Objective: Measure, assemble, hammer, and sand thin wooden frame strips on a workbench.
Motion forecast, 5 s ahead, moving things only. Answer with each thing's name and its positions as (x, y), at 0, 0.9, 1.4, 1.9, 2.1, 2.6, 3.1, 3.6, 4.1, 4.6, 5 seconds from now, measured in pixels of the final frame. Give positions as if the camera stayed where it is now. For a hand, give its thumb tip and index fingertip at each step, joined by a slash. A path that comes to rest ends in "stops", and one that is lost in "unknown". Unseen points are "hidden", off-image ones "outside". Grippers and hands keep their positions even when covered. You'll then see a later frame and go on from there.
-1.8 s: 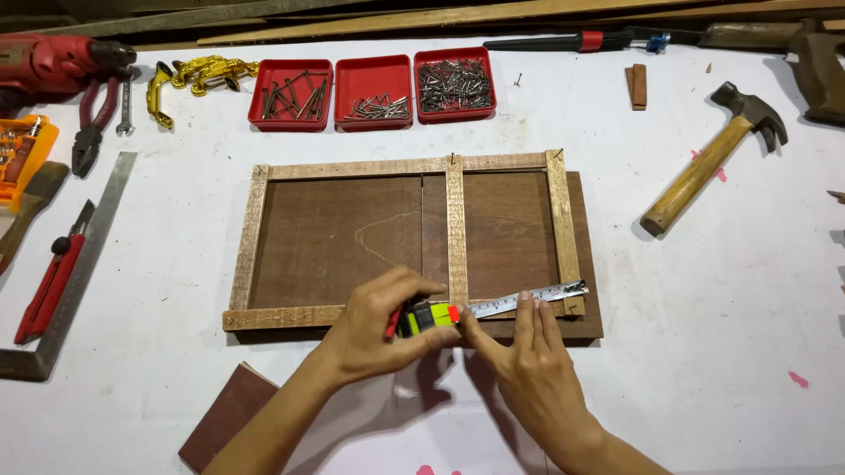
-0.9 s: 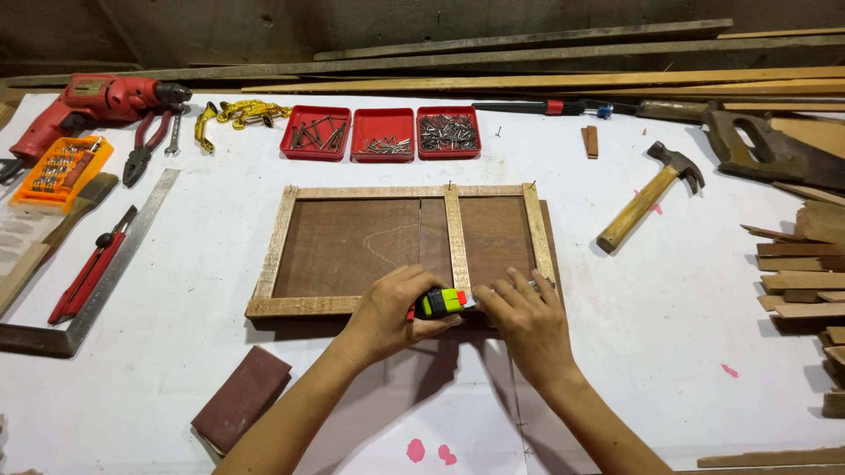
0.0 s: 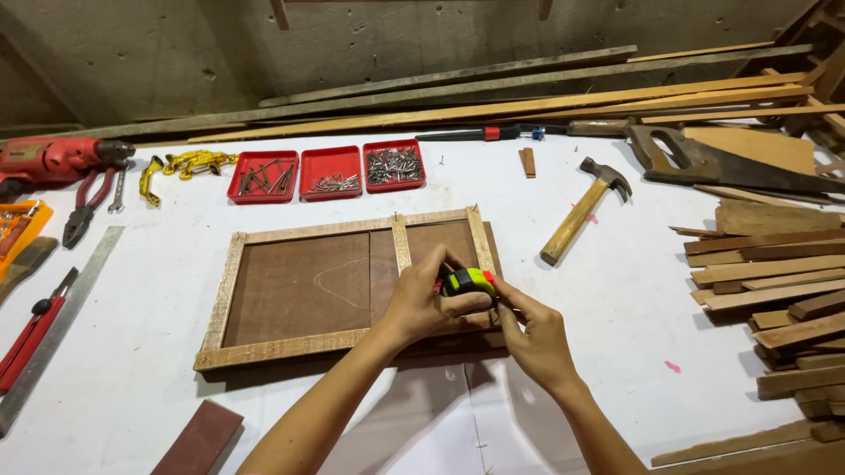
black and neon-yellow tape measure: (467, 285) (525, 161) (511, 172) (509, 174) (510, 177) (520, 180) stops
short red pencil: (438, 285) hidden hidden hidden hidden (468, 166) (462, 180) stops
left hand: (487, 300)/(459, 272) (523, 148)/(517, 142) (506, 158)/(503, 154) (505, 158)/(503, 155) (493, 168)/(490, 151) (453, 170)/(457, 166) (448, 180)/(453, 175) (447, 180)/(452, 167) (425, 201)/(426, 192) (400, 264)/(401, 257) (397, 231)/(398, 226)
right hand: (500, 307)/(492, 275) (545, 162)/(547, 155) (531, 171)/(531, 165) (531, 170)/(532, 169) (529, 171)/(536, 161) (482, 162)/(475, 153) (475, 174)/(469, 169) (471, 176)/(464, 168) (448, 208)/(440, 197) (416, 275)/(413, 260) (413, 239)/(410, 229)

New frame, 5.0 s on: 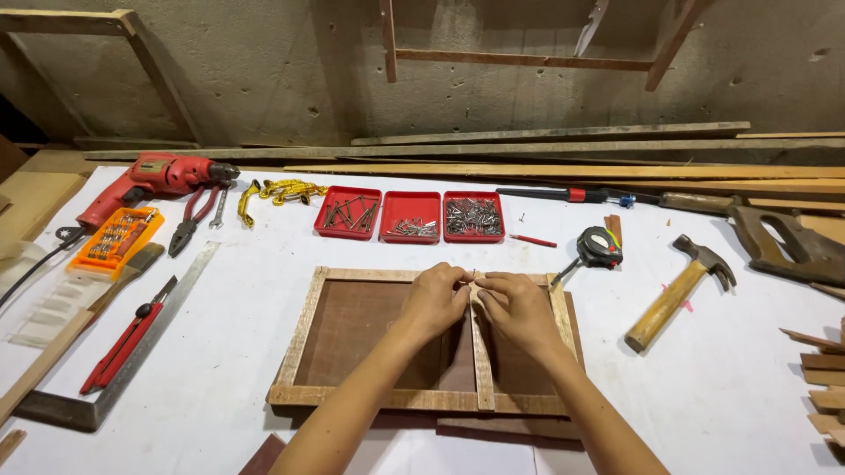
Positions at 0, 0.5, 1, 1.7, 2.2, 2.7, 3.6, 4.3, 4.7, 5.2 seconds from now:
claw hammer with wooden handle: (675, 294) (675, 294) (675, 294) (675, 294) (675, 294) (675, 294) (675, 294) (675, 294) (675, 294) (681, 278)
small steel nail: hidden hidden hidden hidden (471, 202) (469, 214) (486, 341) (559, 375) (645, 345) hidden
left hand: (467, 286)/(468, 281) (460, 220)/(464, 216) (451, 212)/(458, 207) (460, 206)/(461, 202) (466, 208)/(463, 204) (469, 218)/(468, 216) (485, 346)/(482, 340) (547, 386)/(554, 375) (631, 345)/(641, 341) (706, 289)/(701, 273)
right hand: (482, 296)/(480, 285) (489, 229)/(480, 217) (492, 213)/(484, 205) (475, 217)/(473, 205) (477, 202)/(473, 199) (474, 215)/(473, 211) (489, 345)/(489, 332) (568, 382)/(563, 369) (654, 358)/(650, 344) (710, 296)/(714, 281)

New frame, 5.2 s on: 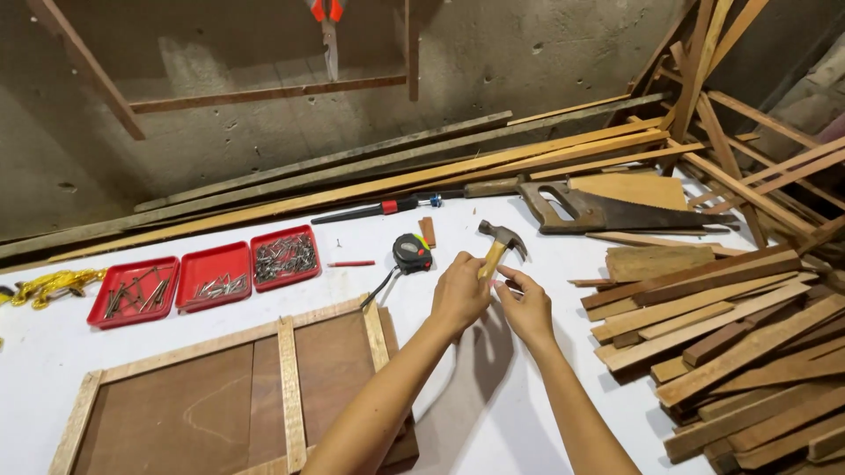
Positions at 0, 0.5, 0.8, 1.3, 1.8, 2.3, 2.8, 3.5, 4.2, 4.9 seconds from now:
claw hammer with wooden handle: (486, 269) (494, 259) (495, 262) (484, 262) (403, 313) (291, 402) (263, 471) outside (263, 474) outside
left hand: (489, 279)/(485, 265) (498, 266)/(492, 256) (499, 265)/(493, 256) (490, 268)/(482, 257) (407, 329)/(401, 303) (289, 418)/(280, 387) (261, 462)/(259, 433) (259, 468)/(255, 436) (267, 462)/(274, 439) (270, 456)/(281, 440)
right hand: (499, 283)/(502, 267) (501, 257)/(511, 244) (505, 259)/(511, 245) (498, 261)/(507, 245) (409, 313)/(409, 295) (309, 414)/(308, 382) (313, 462)/(312, 429) (306, 469)/(309, 438) (306, 458)/(305, 443) (290, 448)/(287, 424)

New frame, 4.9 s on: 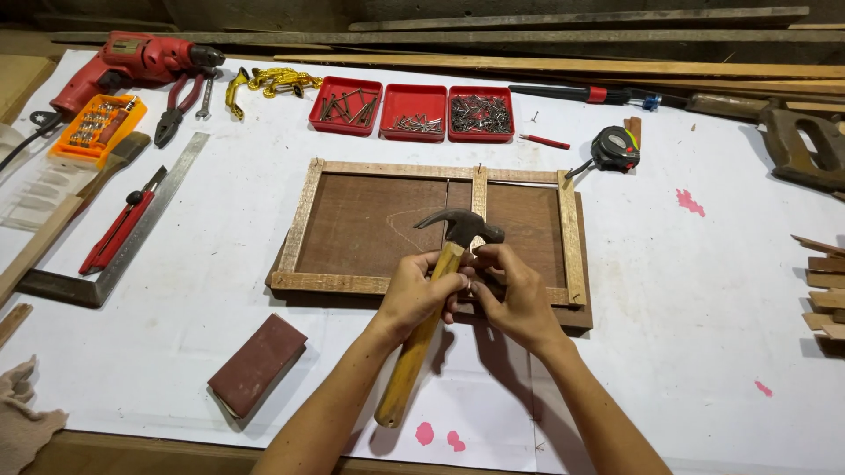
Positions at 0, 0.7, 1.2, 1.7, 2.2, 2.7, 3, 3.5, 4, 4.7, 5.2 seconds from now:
claw hammer with wooden handle: (429, 302) (440, 300) (441, 300) (424, 304) (416, 318) (421, 314) (422, 318) (422, 323) (425, 322) (421, 320) (404, 339)
left hand: (463, 280)/(468, 272) (474, 278)/(476, 276) (470, 281)/(476, 270) (450, 280)/(450, 268) (440, 293)/(445, 284) (443, 294)/(450, 273) (447, 296)/(452, 272) (452, 301)/(455, 281) (454, 300)/(455, 279) (452, 301)/(453, 291) (448, 315)/(439, 285)
right hand: (472, 282)/(475, 261) (485, 272)/(476, 266) (480, 273)/(474, 266) (482, 273)/(475, 274) (485, 292)/(473, 274) (484, 295)/(475, 282) (479, 299)/(473, 289) (482, 295)/(477, 284) (480, 295)/(472, 277) (472, 299)/(469, 281) (473, 297)/(472, 285)

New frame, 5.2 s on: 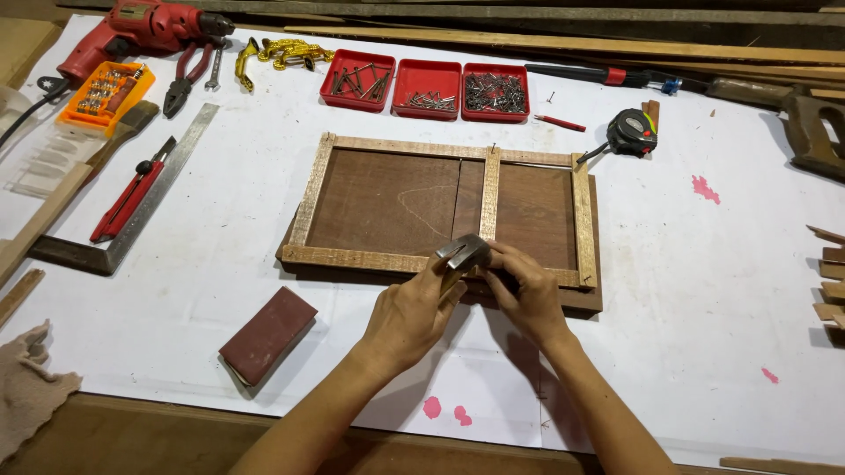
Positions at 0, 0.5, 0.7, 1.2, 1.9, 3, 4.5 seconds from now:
claw hammer with wooden handle: (415, 313) (396, 309) (393, 310) (393, 307) (399, 297) (409, 301) (417, 283)
left hand: (459, 289)/(450, 260) (455, 284)/(442, 266) (447, 281)/(440, 258) (447, 281)/(444, 250) (460, 270)/(442, 269) (465, 280)/(460, 245) (452, 262)/(447, 267)
right hand: (484, 275)/(482, 263) (483, 276)/(481, 265) (483, 275)/(482, 266) (482, 276)/(481, 269) (486, 273)/(485, 270) (491, 272)/(502, 247) (480, 273)/(483, 256)

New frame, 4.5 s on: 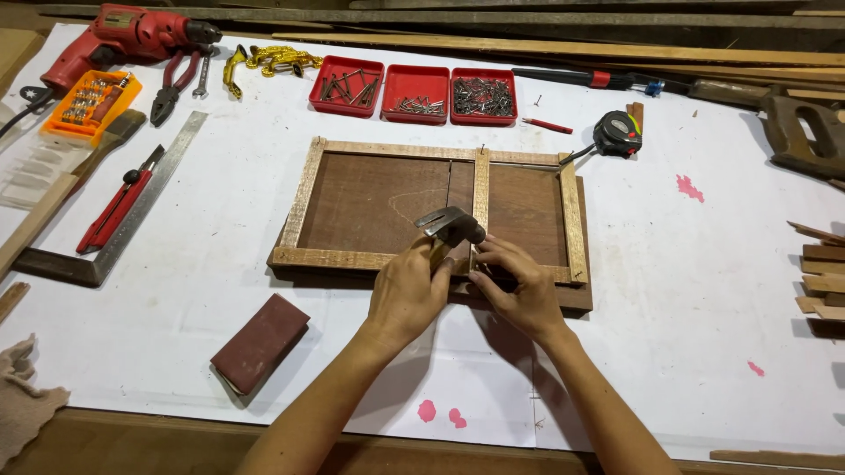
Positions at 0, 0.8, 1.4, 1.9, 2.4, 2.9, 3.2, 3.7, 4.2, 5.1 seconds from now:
claw hammer with wooden handle: (411, 288) (397, 302) (399, 303) (460, 281) (618, 230) (741, 160) (736, 140) (702, 132) (699, 138) (728, 154)
left hand: (446, 266)/(441, 271) (448, 277)/(439, 266) (443, 277)/(441, 265) (477, 263)/(479, 243) (634, 229)/(632, 198) (730, 166)/(732, 142) (726, 146)/(723, 128) (699, 137)/(695, 123) (696, 142)/(690, 129) outside
right hand: (473, 277)/(476, 260) (479, 272)/(482, 263) (481, 274)/(483, 263) (498, 268)/(505, 238) (631, 236)/(634, 218) (759, 169)/(796, 153) (752, 145)/(782, 131) (716, 134)/(742, 124) (710, 141)/(738, 131) outside

